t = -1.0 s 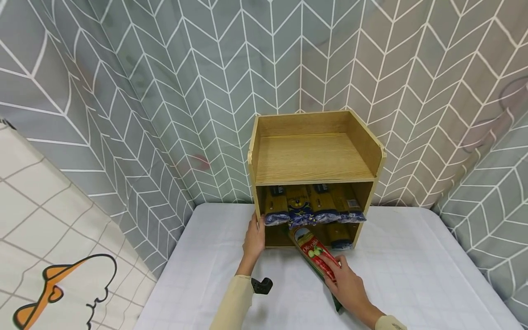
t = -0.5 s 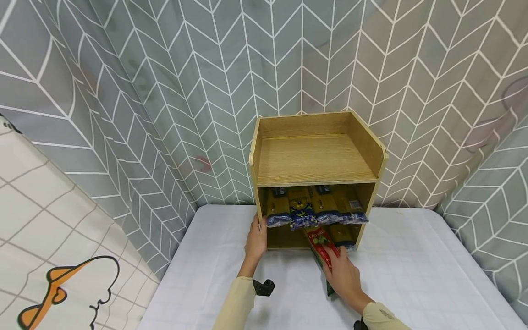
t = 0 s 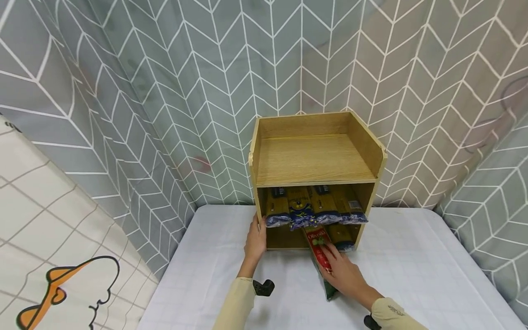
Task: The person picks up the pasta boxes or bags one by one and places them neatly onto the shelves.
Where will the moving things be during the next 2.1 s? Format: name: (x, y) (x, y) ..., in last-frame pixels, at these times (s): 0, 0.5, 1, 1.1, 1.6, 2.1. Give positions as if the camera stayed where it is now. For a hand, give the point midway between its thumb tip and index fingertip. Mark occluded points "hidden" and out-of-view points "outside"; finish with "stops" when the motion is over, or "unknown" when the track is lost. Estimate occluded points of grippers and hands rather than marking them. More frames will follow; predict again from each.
red and green spaghetti bag: (321, 250) (322, 253) (322, 251) (322, 250) (318, 238) hidden
right hand: (319, 262) (322, 284) (321, 281) (319, 279) (319, 263) unknown

